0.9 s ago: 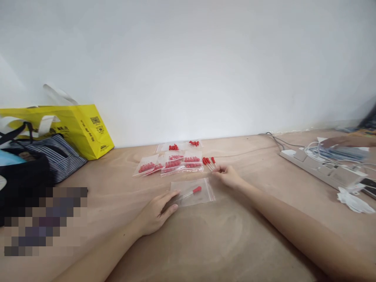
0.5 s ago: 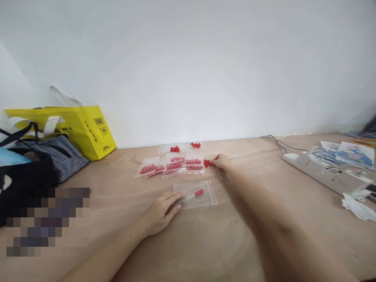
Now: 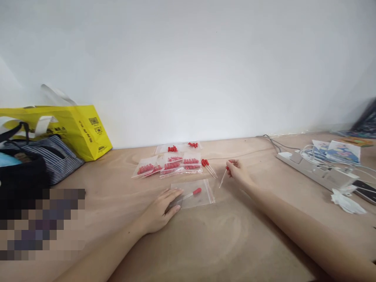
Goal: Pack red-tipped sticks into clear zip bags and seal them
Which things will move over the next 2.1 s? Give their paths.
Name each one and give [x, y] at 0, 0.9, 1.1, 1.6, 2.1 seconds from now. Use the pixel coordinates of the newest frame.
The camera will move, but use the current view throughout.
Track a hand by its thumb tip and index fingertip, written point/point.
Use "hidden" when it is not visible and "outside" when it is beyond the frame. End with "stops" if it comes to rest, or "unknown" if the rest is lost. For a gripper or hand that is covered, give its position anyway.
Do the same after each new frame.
red-tipped stick: [224, 175] [195, 196] [194, 194] [191, 195] [191, 195]
right hand: [227, 162]/[228, 161] [205, 191]/[206, 190] [200, 191]/[203, 191] [206, 164]/[209, 162] unknown

